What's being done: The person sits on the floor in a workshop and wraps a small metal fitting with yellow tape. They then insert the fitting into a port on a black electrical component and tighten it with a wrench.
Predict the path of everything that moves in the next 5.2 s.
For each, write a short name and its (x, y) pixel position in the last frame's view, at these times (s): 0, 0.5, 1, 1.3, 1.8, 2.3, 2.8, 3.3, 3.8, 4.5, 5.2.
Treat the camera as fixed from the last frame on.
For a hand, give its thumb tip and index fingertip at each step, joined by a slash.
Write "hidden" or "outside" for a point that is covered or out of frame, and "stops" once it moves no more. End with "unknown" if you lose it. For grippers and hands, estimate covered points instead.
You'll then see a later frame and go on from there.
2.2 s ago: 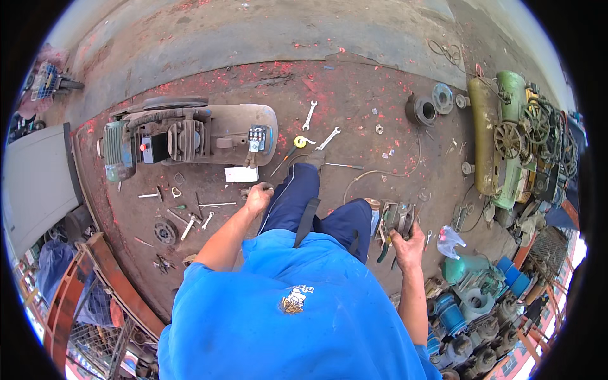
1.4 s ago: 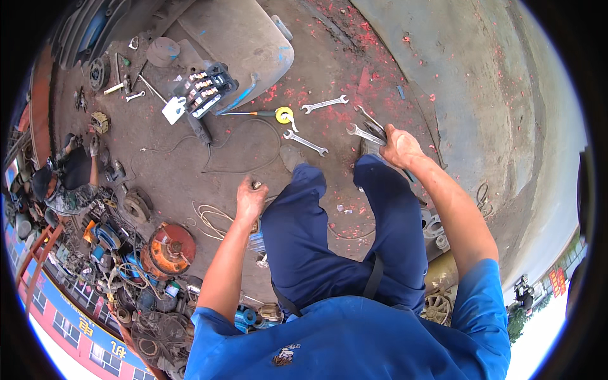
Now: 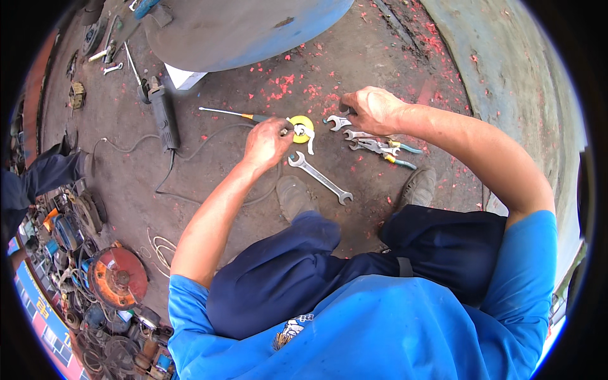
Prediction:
brass valve fitting with yellow cap: (284, 132) (270, 116) (282, 125) (293, 132) (291, 128) (258, 120) (309, 133) (306, 126) (318, 140) (320, 134) (297, 129)
strip of white thread tape: (310, 139) (296, 106) (323, 106) (312, 93) (327, 120) (321, 120) (322, 106) (329, 117) (339, 129) (328, 129) (324, 128)
left hand: (291, 136)/(290, 126) (287, 113)/(286, 117) (312, 117)/(314, 113) (323, 121)/(321, 112) (316, 123)/(315, 113) (294, 117)/(286, 117) (312, 149)/(303, 113) (310, 137)/(309, 114) (328, 149)/(324, 132) (320, 144)/(311, 137) (306, 138)/(289, 128)
right hand: (354, 118)/(348, 111) (352, 131)/(347, 119) (320, 88)/(317, 89) (322, 106)/(325, 118) (331, 129)/(340, 131) (332, 131)/(340, 136) (332, 125)/(321, 119) (342, 135)/(329, 123) (339, 116)/(345, 106) (345, 140)/(353, 130) (331, 155)/(355, 153)

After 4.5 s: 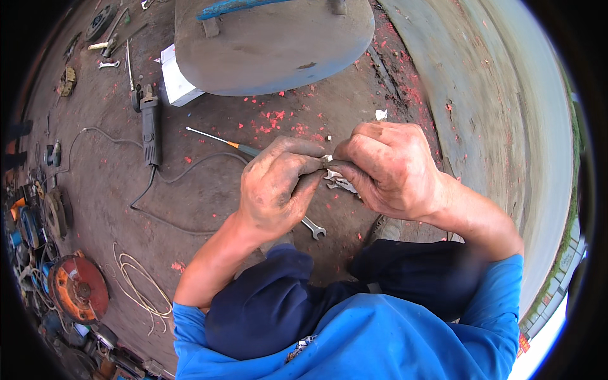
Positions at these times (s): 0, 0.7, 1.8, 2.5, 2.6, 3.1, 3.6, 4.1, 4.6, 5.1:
brass valve fitting with yellow cap: (323, 162) (305, 155) (305, 156) (324, 178) (325, 179) (314, 156) (319, 152) (326, 154) (316, 152) (325, 161)
strip of white thread tape: (328, 159) (322, 158) (320, 155) (337, 179) (339, 179) (320, 156) (324, 152) (332, 152) (325, 148) (331, 148)
left hand: (319, 172)/(317, 164) (311, 164)/(298, 153) (308, 166)/(294, 153) (323, 185)/(319, 176) (326, 190)/(320, 176) (304, 164)/(296, 149) (316, 164)/(307, 157) (309, 150)/(333, 162) (313, 162)/(315, 150) (332, 175)/(310, 150)
right hand: (344, 169)/(355, 162) (329, 182)/(351, 181) (331, 174)/(336, 172) (338, 163)/(350, 158) (338, 163)/(352, 169) (332, 157)/(331, 161) (326, 162)/(337, 172) (336, 158)/(338, 150) (330, 159)/(338, 157) (329, 158)/(339, 161)

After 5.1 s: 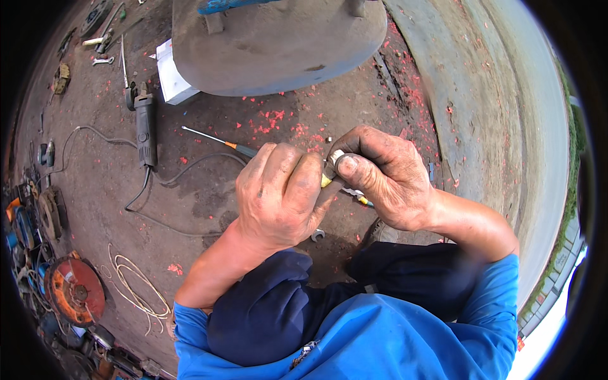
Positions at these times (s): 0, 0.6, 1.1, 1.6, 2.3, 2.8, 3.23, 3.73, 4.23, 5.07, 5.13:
brass valve fitting with yellow cap: (331, 169) (335, 188) (333, 182) (324, 172) (335, 193) (325, 191) (328, 193) (341, 206) (337, 205) (343, 192) (342, 185)
strip of white thread tape: (337, 156) (349, 184) hidden hidden hidden hidden hidden hidden hidden hidden hidden
left hand: (336, 183)/(315, 158) (343, 213)/(331, 188) (318, 190)/(311, 179) (297, 162)/(328, 194) (343, 208)/(327, 181) (319, 200)/(334, 178) (318, 198)/(340, 182) (344, 225)/(345, 197) (323, 210)/(317, 196) (341, 206)/(340, 184) (343, 200)/(341, 175)
right hand: (336, 168)/(345, 169) (344, 205)/(358, 180) (339, 170)/(358, 187) (356, 182)/(350, 145) (337, 167)/(351, 194) (346, 192)/(339, 187) (348, 209)/(351, 183) (351, 219)/(363, 205) (349, 191)/(360, 216) (356, 186)/(362, 198) (357, 176)/(357, 196)

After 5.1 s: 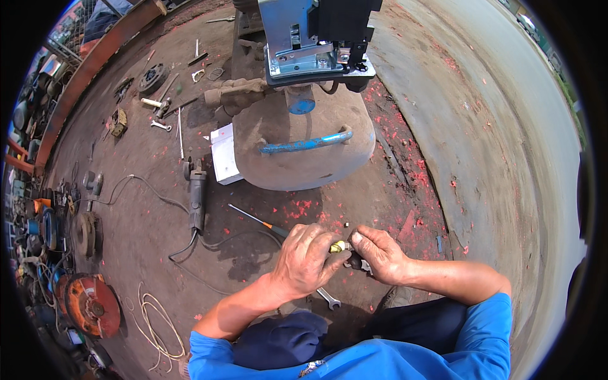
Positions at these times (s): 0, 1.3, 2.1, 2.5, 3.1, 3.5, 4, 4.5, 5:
brass valve fitting with yellow cap: (339, 246) outside (314, 11) (313, 29) (304, 42) stops
left hand: (342, 257)/(337, 239) (251, 5)/outside (279, 69)/(283, 60) (244, 67)/(240, 78) (227, 91)/(239, 100) (227, 86)/(232, 97) (228, 94)/(235, 100) (226, 97)/(238, 98) (227, 91)/(235, 101)
right hand: (349, 240)/(352, 255) outside (318, 6)/(318, 1) (320, 21)/(318, 17) (313, 31)/(303, 22) (316, 32)/(298, 23) (322, 31)/(294, 18) (315, 36)/(285, 29) (306, 41)/(305, 28)

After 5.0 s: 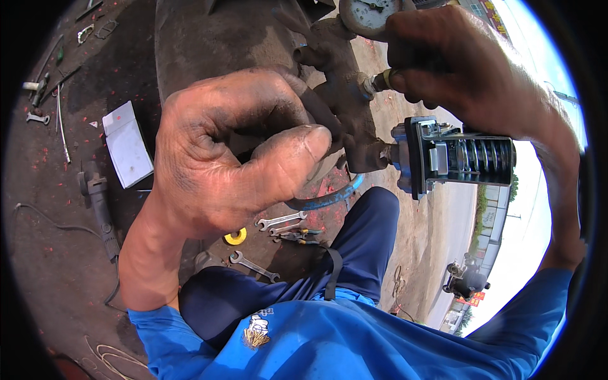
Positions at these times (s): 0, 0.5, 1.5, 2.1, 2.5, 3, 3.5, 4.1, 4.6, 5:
brass valve fitting with yellow cap: (382, 82) (384, 87) (392, 95) (381, 87) (382, 85) (388, 91) hidden hidden hidden (396, 82)
worn double open-end wrench: (286, 228) (286, 228) (286, 228) (286, 228) (286, 228) (286, 228) (286, 228) (276, 229) (274, 228) (290, 212)
left hand: (306, 150)/(289, 153) (317, 125)/(316, 119) (345, 118)/(352, 89) (339, 108)/(359, 90) (343, 106)/(354, 91) (346, 100)/(340, 82) (356, 81)/(325, 58) (297, 65)/(271, 51) (312, 53)/(277, 34) (356, 303)/(353, 311)
right hand: (399, 88)/(398, 63) (405, 90)/(409, 63) (422, 93)/(424, 77) (395, 87)/(410, 67) (399, 92)/(424, 73) (391, 71)/(416, 99) (428, 60)/(424, 65) (287, 231)/(285, 229) (282, 230)/(279, 226) (294, 229)/(291, 224)

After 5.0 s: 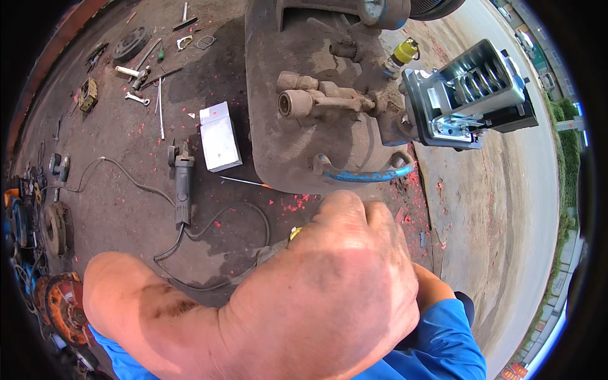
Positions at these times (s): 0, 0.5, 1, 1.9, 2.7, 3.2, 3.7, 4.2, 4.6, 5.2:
brass valve fitting with yellow cap: (401, 57) (401, 57) (401, 57) (401, 57) (401, 57) (401, 57) (400, 55) (388, 58) stops
worn double open-end wrench: (359, 231) (400, 190) (476, 87) (429, 75) (413, 73) (384, 54) (404, 97) (396, 60) (368, 46) (422, 92)
left hand: (364, 284)/(351, 281) (347, 191)/(351, 174) (355, 92)/(363, 54) (354, 76)/(305, 74) (362, 98)/(307, 73) (409, 32)/(309, 84) (413, 37)/(311, 90) (402, 38)/(297, 89) (405, 37)/(296, 94) (408, 38)/(302, 94)
right hand: (360, 251)/(358, 247) (423, 169)/(421, 171) (461, 81)/(443, 71) (444, 69)/(411, 65) (423, 65)/(397, 60) (403, 38)/(379, 51) (429, 91)/(421, 70) (415, 50)/(391, 50) (396, 36)/(375, 50) (441, 85)/(425, 71)

